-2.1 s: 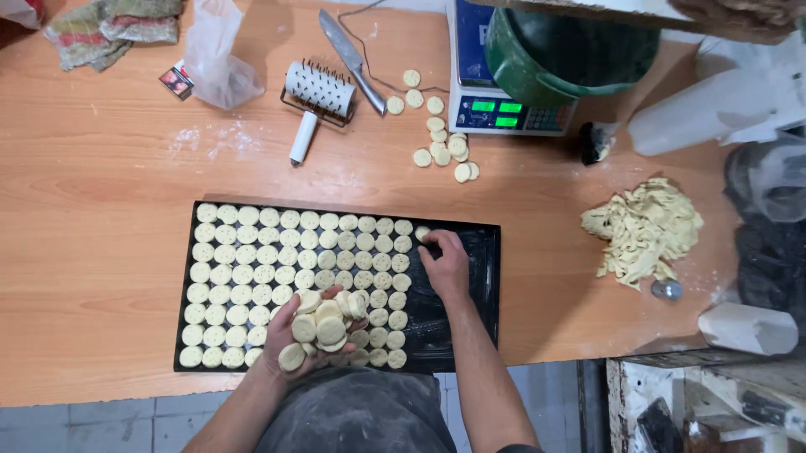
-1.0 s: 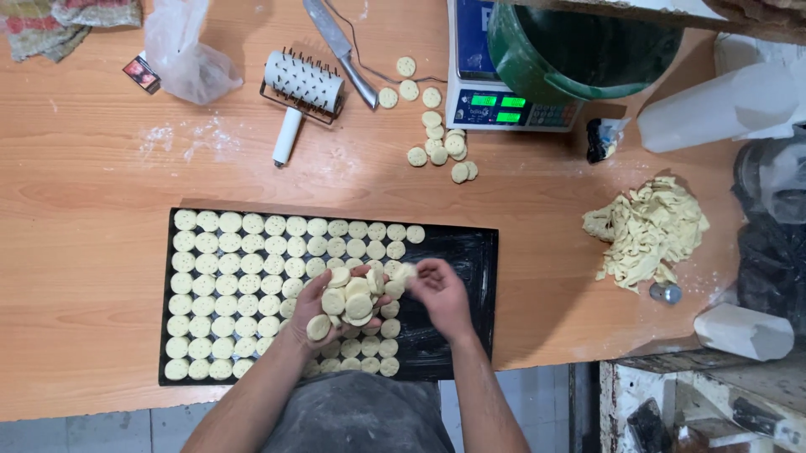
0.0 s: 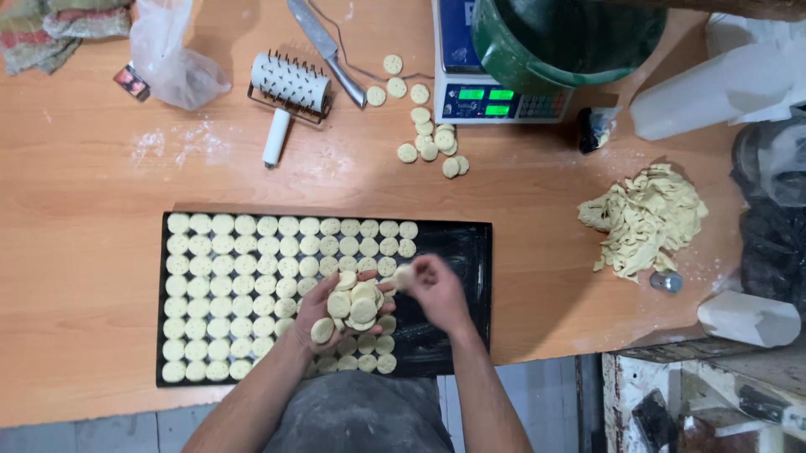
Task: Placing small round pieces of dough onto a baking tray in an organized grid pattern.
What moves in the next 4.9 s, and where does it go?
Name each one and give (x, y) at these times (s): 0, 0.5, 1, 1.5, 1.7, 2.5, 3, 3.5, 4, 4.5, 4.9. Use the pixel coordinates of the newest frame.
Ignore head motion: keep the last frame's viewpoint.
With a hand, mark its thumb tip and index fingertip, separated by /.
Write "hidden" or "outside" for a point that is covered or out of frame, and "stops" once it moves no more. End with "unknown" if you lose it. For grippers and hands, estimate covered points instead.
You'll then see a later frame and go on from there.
handful of round dough pieces: (351, 306) (348, 312) (373, 300) (383, 295) (383, 295) (375, 297) (377, 299) (385, 301) (390, 321) (386, 317) (384, 316)
round dough piece: (403, 276) (430, 232) stops
round dough piece: hidden hidden hidden (408, 295) (419, 298) (451, 235) stops
left hand: (337, 271)/(377, 272) (333, 276)/(374, 277) (361, 270)/(398, 273) (371, 263)/(402, 269) (370, 263)/(399, 267) (367, 264)/(402, 266) (365, 266)/(401, 270) (379, 262)/(415, 276) (396, 283)/(425, 301) (388, 280)/(417, 294) (387, 278)/(417, 291)
right hand: (402, 276)/(407, 266) (428, 242)/(439, 227) (387, 310)/(388, 273) (403, 302)/(414, 285) (416, 302)/(424, 293) (432, 256)/(438, 242) (431, 266)/(441, 257) (432, 264)/(439, 249) (454, 263)/(454, 262) (445, 279)/(460, 274) (443, 264)/(456, 248)

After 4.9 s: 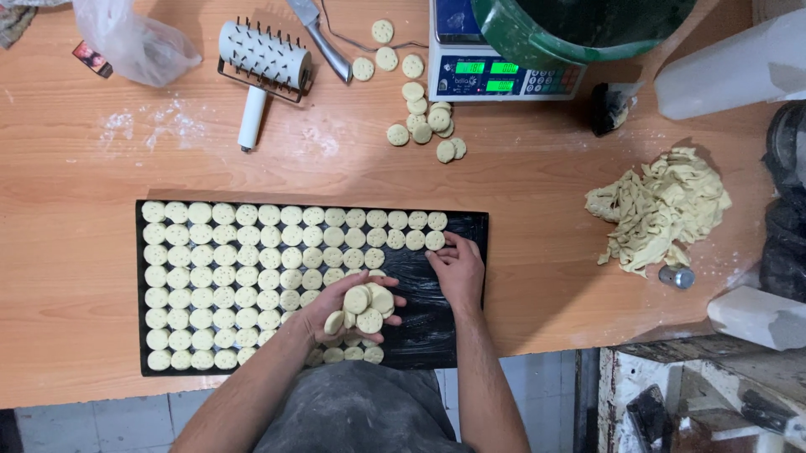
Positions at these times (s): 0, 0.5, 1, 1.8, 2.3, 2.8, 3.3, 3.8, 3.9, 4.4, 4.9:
handful of round dough pieces: (360, 310) (358, 300) (350, 303) (351, 307) (346, 301) (361, 305) (358, 311) (358, 323) (354, 323) (336, 337) (324, 346)
left hand: (364, 269)/(397, 282) (356, 263)/(387, 279) (348, 272)/(373, 277) (353, 272)/(376, 279) (343, 270)/(373, 273) (363, 268)/(387, 282) (360, 278)/(391, 289) (368, 296)/(394, 306) (364, 293)/(394, 305) (345, 307)/(371, 315) (329, 316)/(357, 320)
right hand: (429, 251)/(443, 234) (372, 309)/(376, 276) (390, 286)/(397, 275) (353, 309)/(360, 286) (411, 276)/(423, 262) (365, 307)/(373, 282) (435, 269)/(446, 258) (382, 313)/(379, 298) (379, 322)/(382, 301) (398, 292)/(401, 281) (380, 291)/(392, 276)

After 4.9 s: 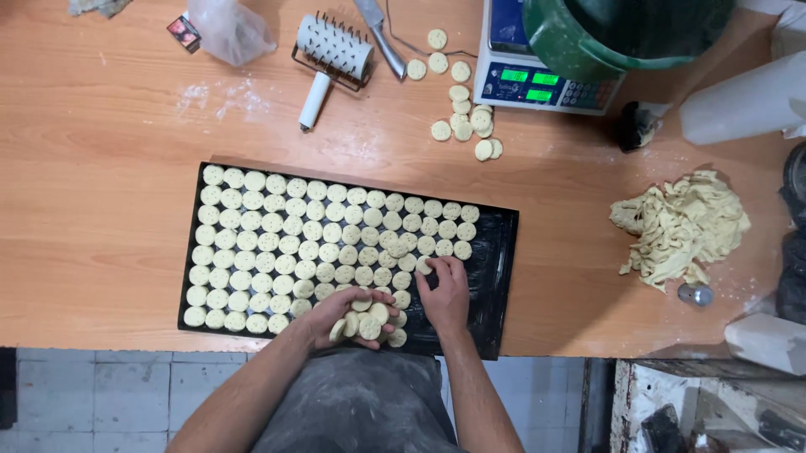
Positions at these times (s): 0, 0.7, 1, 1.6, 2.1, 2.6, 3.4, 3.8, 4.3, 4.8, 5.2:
handful of round dough pieces: (361, 321) (361, 324) (369, 322) (367, 336) (388, 334) (403, 324) (392, 306) (375, 308) (372, 313) (385, 315) (399, 318)
left hand: (369, 293)/(393, 300) (368, 297)/(393, 306) (374, 271)/(409, 309) (366, 280)/(408, 318) (403, 312)/(419, 315) (409, 311)/(427, 296) (402, 281)/(411, 279) (389, 284)/(398, 285) (380, 306)/(394, 297) (391, 313)/(399, 307) (404, 319)/(406, 316)
right hand: (416, 275)/(428, 262) (438, 275)/(454, 262) (439, 279)/(452, 263) (452, 277)/(456, 262) (455, 290)/(468, 283) (468, 277)/(481, 262) (428, 303)/(434, 292) (427, 293)/(440, 274) (401, 270)/(417, 246) (445, 289)/(459, 273) (444, 290)/(461, 276)

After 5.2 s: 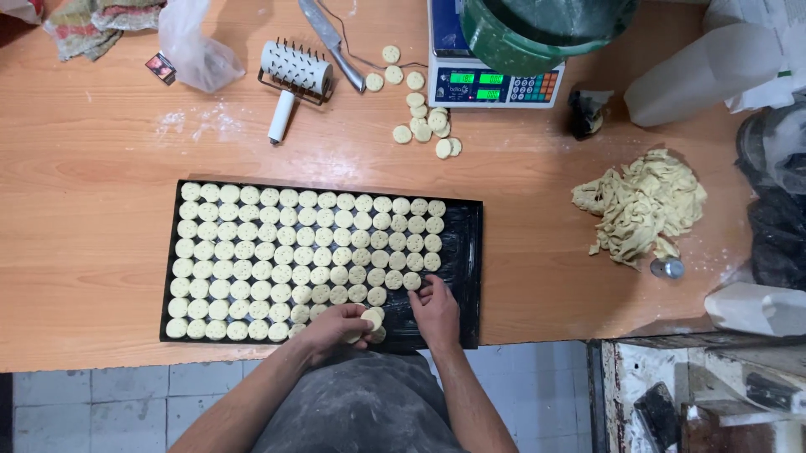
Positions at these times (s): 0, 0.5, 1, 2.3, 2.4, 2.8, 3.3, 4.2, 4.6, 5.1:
handful of round dough pieces: (366, 323) (377, 322) (379, 316) (321, 326) (322, 328) (339, 329) hidden hidden hidden hidden
left hand: (371, 323)/(374, 321) (381, 326)/(389, 316) (373, 317)/(378, 306) (320, 328)/(328, 312) (321, 333)/(330, 316) (338, 334)/(347, 317) (396, 316)/(397, 290) (404, 245)/(405, 240) (398, 204)/(400, 203) (413, 148)/(403, 132)
right hand: (411, 294)/(427, 279) (431, 293)/(438, 280) (422, 293)/(433, 276) (354, 347)/(358, 334) (385, 324)/(394, 317) (414, 315)/(428, 302) (420, 316)/(425, 302) (436, 307)/(435, 296) (448, 289)/(442, 276) (418, 140)/(438, 118)

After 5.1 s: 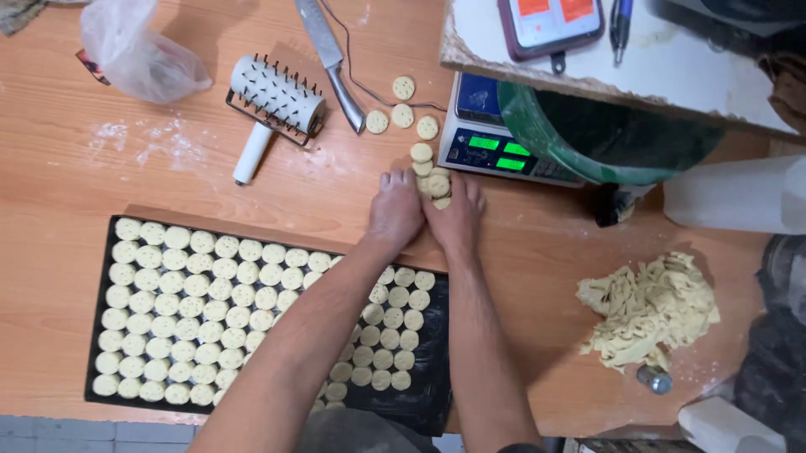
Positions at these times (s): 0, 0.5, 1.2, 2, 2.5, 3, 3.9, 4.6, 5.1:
pile of round dough pieces: (432, 180) (371, 215) (352, 231) (328, 216) (336, 205) (333, 214) (338, 215) (331, 222) (332, 222)
left hand: (417, 200)/(409, 178) (366, 183)/(393, 185) (354, 215)/(384, 212) (324, 200)/(350, 188) (323, 187)/(353, 176) (325, 196)/(346, 186) (316, 197)/(343, 183) (313, 198)/(338, 184) (315, 203)/(339, 190)
right hand: (424, 192)/(455, 170) (375, 229)/(379, 199) (413, 94)/(430, 77) (381, 151)/(388, 127) (358, 193)/(351, 164) (390, 224)/(395, 182) (343, 234)/(345, 211) (398, 246)/(405, 231) (425, 143)/(442, 112)

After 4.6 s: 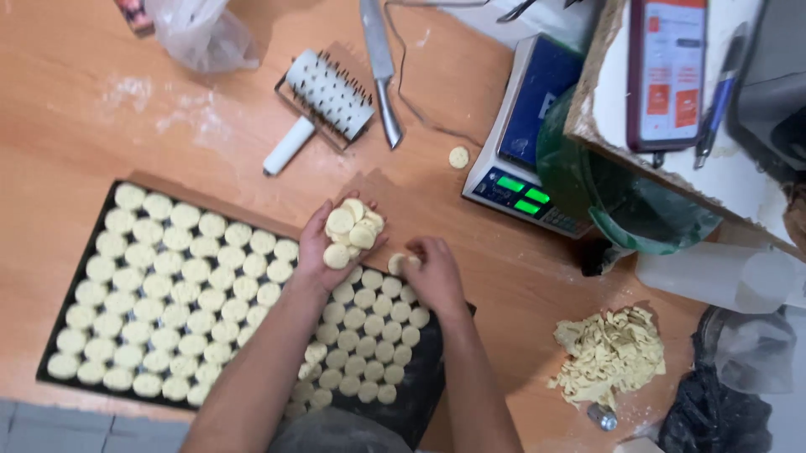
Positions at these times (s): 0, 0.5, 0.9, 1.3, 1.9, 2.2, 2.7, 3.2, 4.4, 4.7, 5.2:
pile of round dough pieces: (351, 230) (352, 230) (344, 229) (311, 317) (300, 440) outside outside outside (295, 446) (301, 452) outside
left hand: (328, 199)/(355, 190) (329, 205)/(355, 195) (319, 201)/(348, 193) (294, 281)/(327, 275) (287, 400)/(323, 387) (290, 425)/(329, 414) (280, 447)/(318, 432) (270, 435)/(308, 422) (290, 419)/(327, 401) (301, 425)/(335, 411) (339, 423)/(367, 428)
right hand: (404, 259)/(411, 246) (442, 164)/(463, 139) (412, 203)/(427, 186) (416, 354)/(417, 347) (367, 416)/(380, 405) (373, 412)/(383, 400) (381, 428)/(392, 423) (366, 447)/(382, 436) (382, 425)/(391, 399) (375, 430)/(395, 413) outside/(379, 435)

